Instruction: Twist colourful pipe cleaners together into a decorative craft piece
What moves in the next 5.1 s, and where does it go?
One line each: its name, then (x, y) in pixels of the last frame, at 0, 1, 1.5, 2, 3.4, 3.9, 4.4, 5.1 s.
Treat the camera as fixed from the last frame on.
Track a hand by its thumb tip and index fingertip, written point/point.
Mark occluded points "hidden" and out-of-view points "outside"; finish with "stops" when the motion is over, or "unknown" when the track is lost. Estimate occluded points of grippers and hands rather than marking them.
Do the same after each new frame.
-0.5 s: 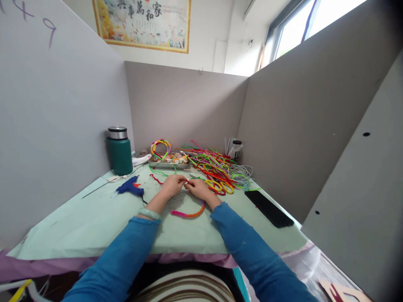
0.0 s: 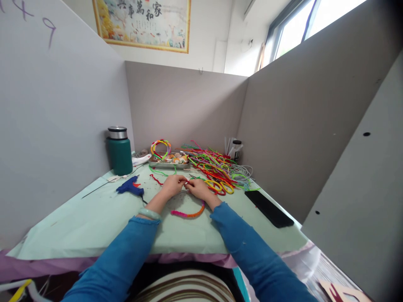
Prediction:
pink, orange and purple pipe cleaner craft piece: (194, 216) (194, 216) (194, 216) (194, 216) (194, 216) (196, 210) (196, 207) (191, 206)
right hand: (186, 185)/(187, 190) (187, 179)/(187, 185) (188, 181)/(189, 185) (188, 181)/(188, 183) (191, 191)/(188, 191) (188, 181)/(188, 182) (188, 178)/(189, 179) (189, 178)/(188, 176)

